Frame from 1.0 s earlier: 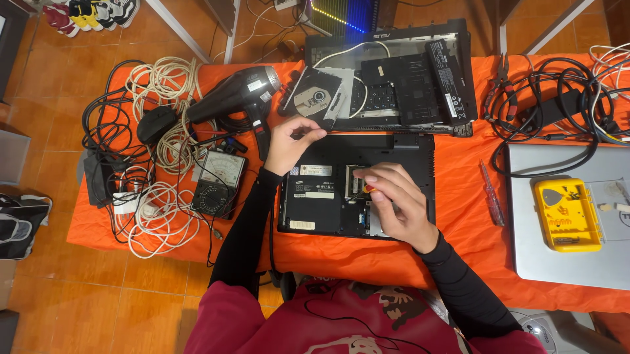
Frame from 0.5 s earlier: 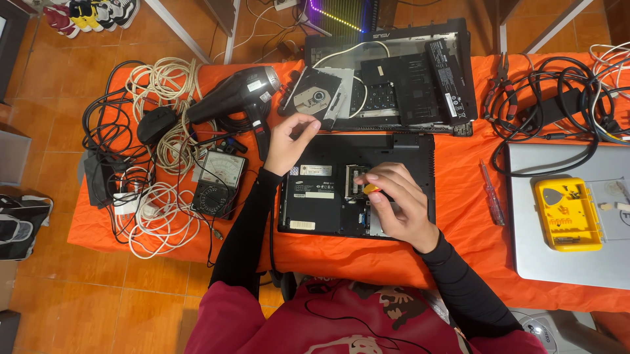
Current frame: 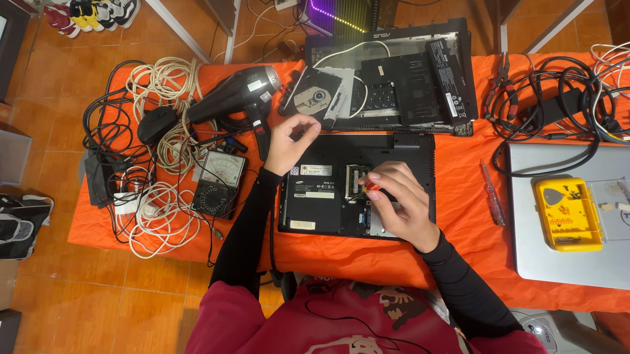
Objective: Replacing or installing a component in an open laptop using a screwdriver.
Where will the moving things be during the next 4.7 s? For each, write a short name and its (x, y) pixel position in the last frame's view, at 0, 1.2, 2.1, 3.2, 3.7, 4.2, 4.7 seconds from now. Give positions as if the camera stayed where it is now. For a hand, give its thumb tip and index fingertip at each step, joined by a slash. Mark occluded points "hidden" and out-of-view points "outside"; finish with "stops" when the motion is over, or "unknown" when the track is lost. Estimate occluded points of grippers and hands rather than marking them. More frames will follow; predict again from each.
left hand: (317, 128)/(318, 125) (313, 129)/(312, 129) (314, 131)/(312, 130) (307, 130)/(306, 128) (305, 123)/(305, 123) (308, 126)/(308, 123) (305, 122)/(306, 122)

